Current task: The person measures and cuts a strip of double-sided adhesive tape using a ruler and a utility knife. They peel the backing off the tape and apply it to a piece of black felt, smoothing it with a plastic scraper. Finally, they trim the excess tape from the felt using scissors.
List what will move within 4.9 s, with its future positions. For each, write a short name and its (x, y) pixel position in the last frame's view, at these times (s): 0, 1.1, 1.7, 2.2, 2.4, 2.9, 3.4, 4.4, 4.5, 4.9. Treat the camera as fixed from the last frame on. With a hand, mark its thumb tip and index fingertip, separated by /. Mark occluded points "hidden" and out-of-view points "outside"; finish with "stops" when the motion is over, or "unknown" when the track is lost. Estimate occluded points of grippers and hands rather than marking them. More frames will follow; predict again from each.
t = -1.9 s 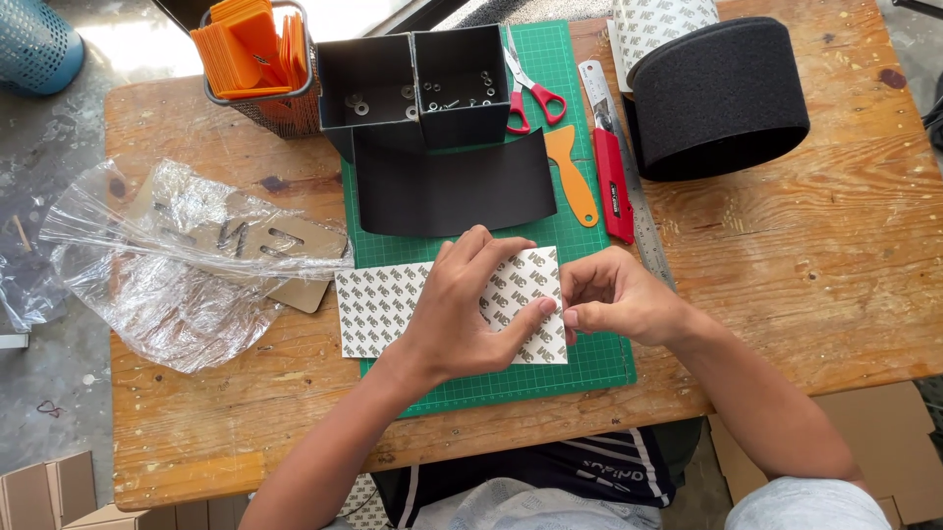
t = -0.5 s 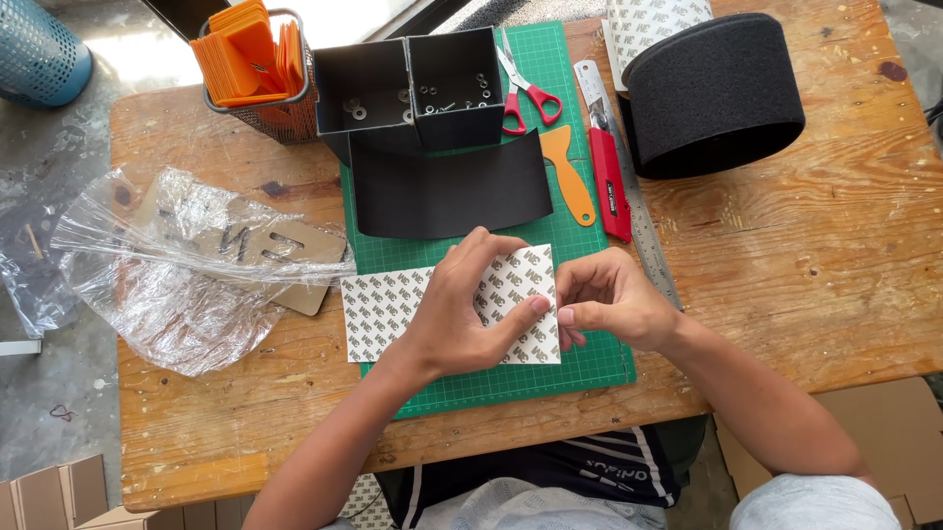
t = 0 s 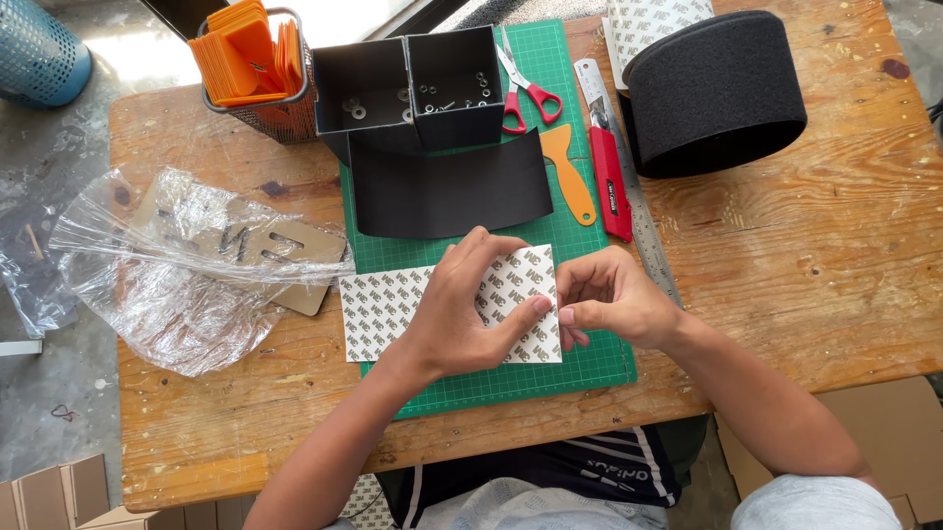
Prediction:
white 3M double-sided tape strip: (415, 309) (417, 306) (421, 310) (423, 313) (419, 324) (481, 343) (459, 338) (415, 383) (405, 389) (405, 389)
black felt strip: (451, 191) (451, 191) (451, 191) (451, 191) (451, 191) (451, 191) (451, 191) (448, 201) (437, 238) (537, 336)
left hand: (542, 303)/(534, 251) (547, 302)/(518, 307) (538, 318)/(532, 333) (531, 319)/(527, 335) (525, 330)/(512, 346) (226, 395)/(222, 419) (397, 434)/(418, 389) (370, 388)/(378, 351) (329, 381)/(317, 332) (302, 508)/(386, 379)
right hand: (553, 319)/(553, 322) (556, 308)/(561, 315) (543, 324)/(544, 326) (542, 308)/(545, 317) (565, 319)/(565, 332) (726, 308)/(735, 328) (624, 319)/(643, 340) (539, 182)/(521, 187) (543, 207)/(520, 220) (722, 271)/(749, 253)

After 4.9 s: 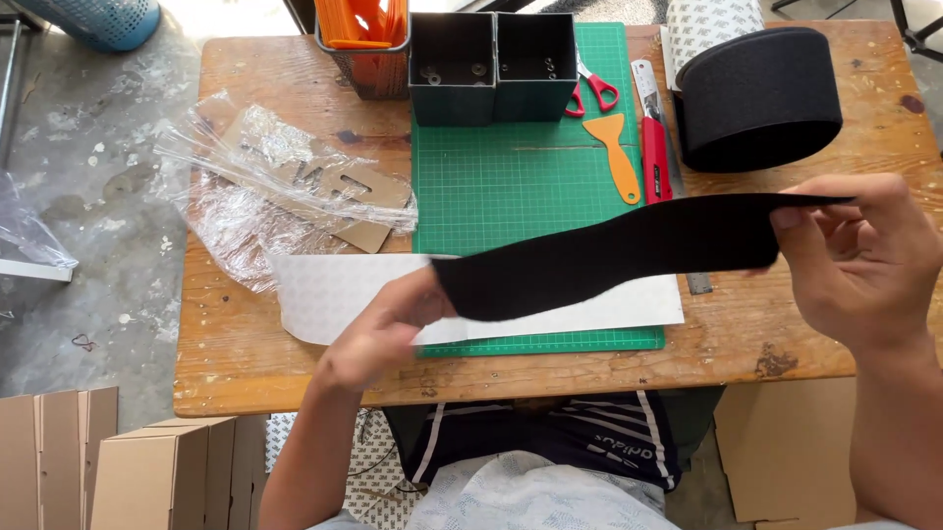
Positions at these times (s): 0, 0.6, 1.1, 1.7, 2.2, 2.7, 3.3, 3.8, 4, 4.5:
white 3M double-sided tape strip: (501, 330) (501, 330) (459, 285) (448, 260) (444, 258) (445, 257) (454, 256) (460, 253) stops
black felt strip: (619, 253) (606, 289) (606, 302) (583, 295) (578, 293) (578, 293) (574, 293) (570, 291) (571, 289) (572, 283)
left hand: (442, 340)/(496, 266) (489, 301)/(494, 299) (436, 318)/(454, 291) (440, 318)/(465, 273) (442, 314)/(466, 273) (441, 313)/(467, 271) (439, 308)/(468, 270) (440, 307)/(472, 264) stops
right hand: (780, 215)/(805, 200) (736, 287)/(724, 278) (706, 291)/(722, 312) (679, 289)/(683, 302) (675, 289)/(678, 299) (676, 288)/(685, 302) (675, 284)/(692, 308) (670, 288)/(686, 308) (671, 290)/(685, 307) (667, 286)/(683, 300)

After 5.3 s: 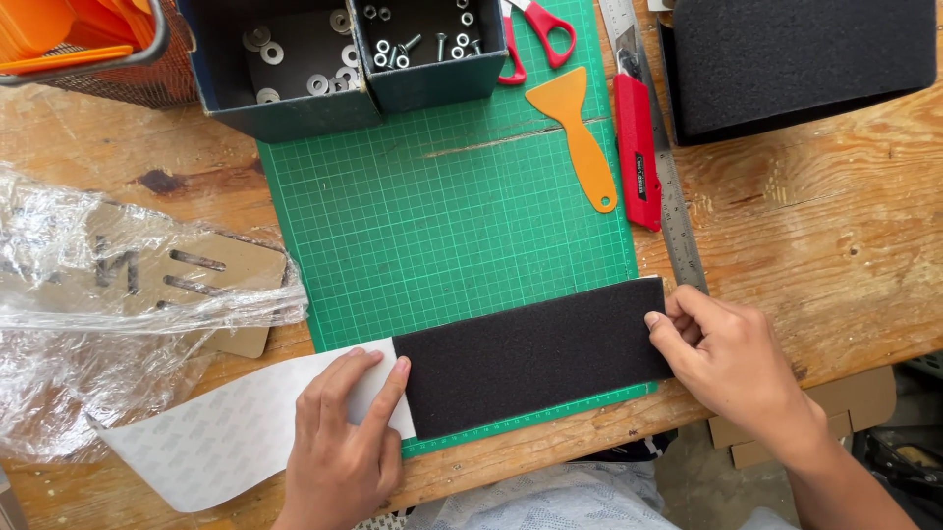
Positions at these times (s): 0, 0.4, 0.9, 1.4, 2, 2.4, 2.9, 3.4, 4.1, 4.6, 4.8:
white 3M double-sided tape strip: (386, 361) (386, 361) (405, 450) (462, 494) (372, 384) (346, 379) (331, 377) (340, 335) (333, 356) (310, 359) (304, 360)
black felt strip: (533, 358) (533, 362) (534, 395) (562, 478) (508, 341) (499, 328) (479, 324) (497, 286) (496, 301) (486, 313) (490, 316)
orange plastic scraper: (579, 135) (579, 135) (579, 135) (579, 135) (579, 135) (530, 111) (577, 338) (618, 380) (537, 377) (405, 373) (376, 401)
left hand: (374, 415)/(404, 365) (374, 419)/(404, 368) (410, 496)/(404, 430) outside (532, 476)/(505, 402) (529, 468)/(513, 412) (662, 529)/(690, 479) (672, 487)/(672, 427) (680, 490)/(692, 451) (658, 491)/(660, 464) (653, 494)/(657, 464)
right hand: (655, 321)/(681, 336) (651, 321)/(690, 338) (628, 413)/(631, 343) (715, 483)/(690, 456) (593, 253)/(625, 231) (538, 137)/(576, 117) (589, 363)/(578, 346) (659, 414)/(627, 401) (593, 409)/(539, 396) (453, 385)/(436, 391) (417, 380)/(408, 392)

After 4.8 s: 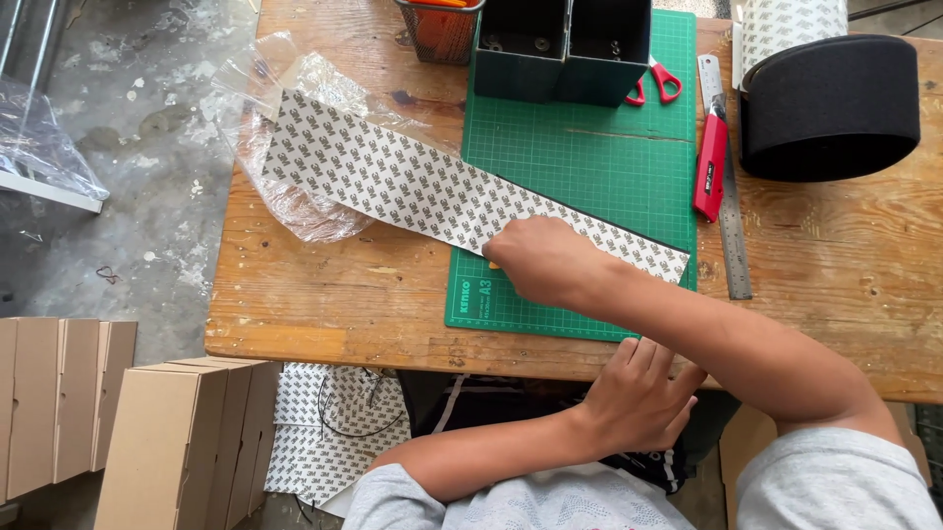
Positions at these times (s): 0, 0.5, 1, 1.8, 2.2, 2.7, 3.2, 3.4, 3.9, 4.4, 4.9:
white 3M double-sided tape strip: (469, 206) (433, 188) (477, 210) (469, 211) (463, 213) (432, 206) (481, 222) (477, 220) (474, 220) (471, 227) (457, 231)
black felt strip: (597, 219) (627, 231) (592, 213) (584, 212) (578, 212) (588, 215) (584, 219) (591, 221) (588, 222) (569, 220) (496, 200)
orange plastic scraper: (494, 264) (456, 225) (666, 300) (607, 274) (523, 244) (453, 211) (644, 269) (662, 299) (666, 291) (593, 262) (493, 232)
left hand: (687, 395)/(697, 360) (672, 388)/(682, 344) (697, 410)/(714, 356) (672, 392)/(675, 339) (662, 392)/(669, 344) (667, 388)/(666, 348) (688, 399)/(688, 345) (686, 397)/(683, 343) (709, 392)/(676, 320) (699, 367)/(673, 325) (698, 376)/(677, 338)
right hand: (529, 255)/(515, 269) (454, 232)/(450, 231) (677, 318)/(661, 314) (640, 295)/(617, 301) (551, 261)/(544, 270) (465, 227)/(475, 239) (660, 296)/(641, 281) (690, 322)/(674, 305) (702, 317)/(693, 315) (639, 279)/(621, 286) (535, 239)/(524, 251)

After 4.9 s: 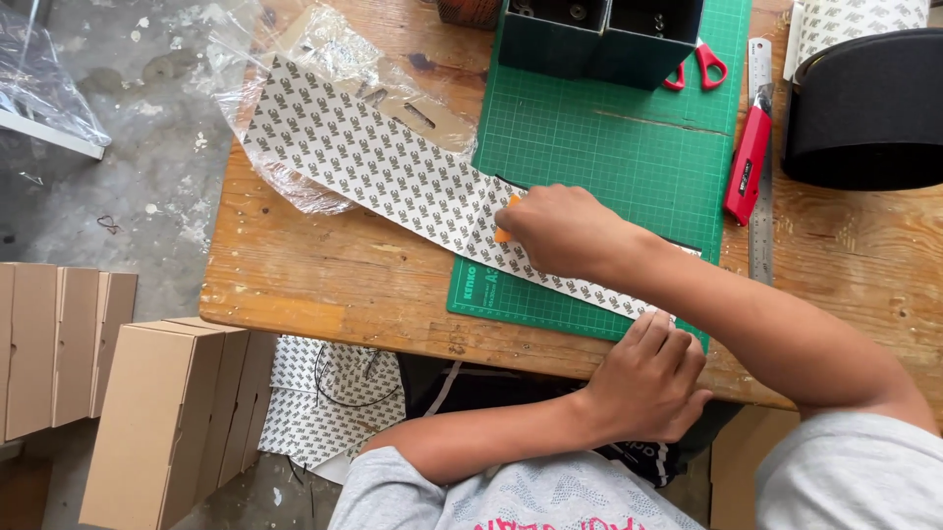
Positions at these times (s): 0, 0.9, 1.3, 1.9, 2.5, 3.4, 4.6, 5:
black felt strip: (513, 184) (599, 220) (593, 221) (568, 218) (579, 220) (596, 225) (495, 180) (607, 225)
orange plastic scraper: (507, 218) (693, 279) (677, 272) (614, 241) (505, 191) (652, 279) (531, 207) (734, 313)
left hand: (709, 390)/(691, 348) (721, 398)/(720, 334) (716, 392)/(712, 327) (702, 405)/(697, 341) (700, 400)/(696, 340) (702, 393)/(710, 344) (690, 387)/(701, 344) (627, 343)/(640, 306)
right hand: (551, 229)/(537, 241) (702, 299)/(689, 289) (681, 288)/(689, 296) (616, 255)/(616, 264) (513, 200)/(532, 220) (674, 303)/(656, 299) (534, 222)/(531, 210) (723, 327)/(722, 312)

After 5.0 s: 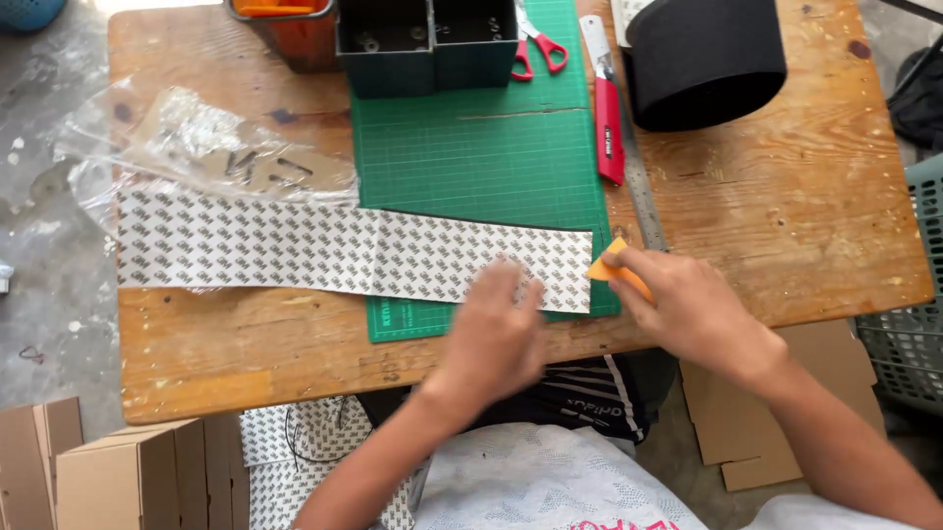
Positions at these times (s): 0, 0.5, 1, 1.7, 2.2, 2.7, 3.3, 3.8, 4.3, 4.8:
white 3M double-sided tape strip: (368, 252) (409, 314) (542, 337) (594, 308) (581, 287) (593, 306) (596, 298) (589, 283) (580, 290) (577, 312)
black felt strip: (486, 222) (469, 234) (438, 212) (474, 266) (464, 264) (464, 267) (479, 257) stops
orange plastic scraper: (619, 269) (621, 294) (563, 275) (568, 232) (489, 202) (429, 168) (567, 248) (481, 210) (426, 169) (517, 246)
left hand: (536, 324)/(537, 287) (538, 333)/(501, 269) (546, 303)/(501, 237) (593, 327)/(557, 264) (587, 321)/(550, 264) (578, 343)/(549, 284) (599, 351)/(561, 279) (602, 351)/(553, 272) (592, 355)/(554, 288) (591, 368)/(554, 293)
right hand: (613, 284)/(610, 271) (607, 304)/(603, 281) (553, 289)/(546, 267) (574, 244)/(566, 248) (497, 204)/(496, 206) (443, 170)/(440, 171) (563, 262)/(563, 260) (488, 214)/(489, 218) (436, 171)/(448, 182) (524, 266)/(512, 254)

